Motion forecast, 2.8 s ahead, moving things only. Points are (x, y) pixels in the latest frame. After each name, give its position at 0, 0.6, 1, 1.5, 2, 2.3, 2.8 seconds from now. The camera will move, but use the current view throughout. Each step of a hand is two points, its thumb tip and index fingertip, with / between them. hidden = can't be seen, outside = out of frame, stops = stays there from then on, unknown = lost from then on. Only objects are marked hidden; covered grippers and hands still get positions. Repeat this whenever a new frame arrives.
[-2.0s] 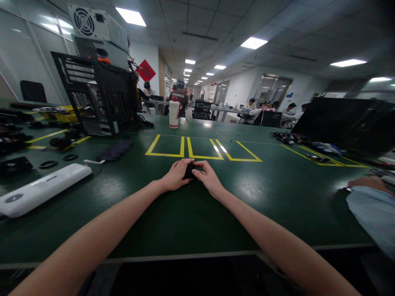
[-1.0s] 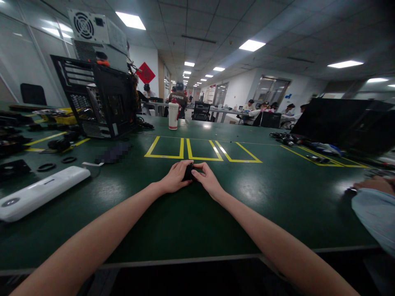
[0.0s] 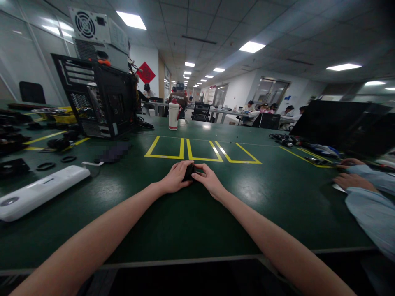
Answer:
right hand: (193, 175)/(193, 166) (193, 173)/(193, 166) (195, 172)/(194, 166) (194, 175)/(196, 169) (199, 177)/(199, 167) (197, 182)/(199, 168) (196, 179)/(198, 167)

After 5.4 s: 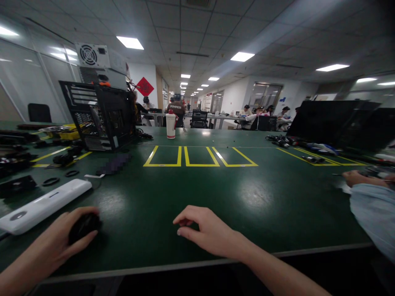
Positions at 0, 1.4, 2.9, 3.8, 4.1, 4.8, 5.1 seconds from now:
black threaded ring: (191, 225) (186, 180) stops
right hand: (180, 232)/(174, 225) (186, 178)/(187, 174) (187, 178)/(185, 172) (186, 178)/(185, 172) (185, 180)/(185, 173) (184, 181)/(185, 173) (186, 177)/(185, 173)

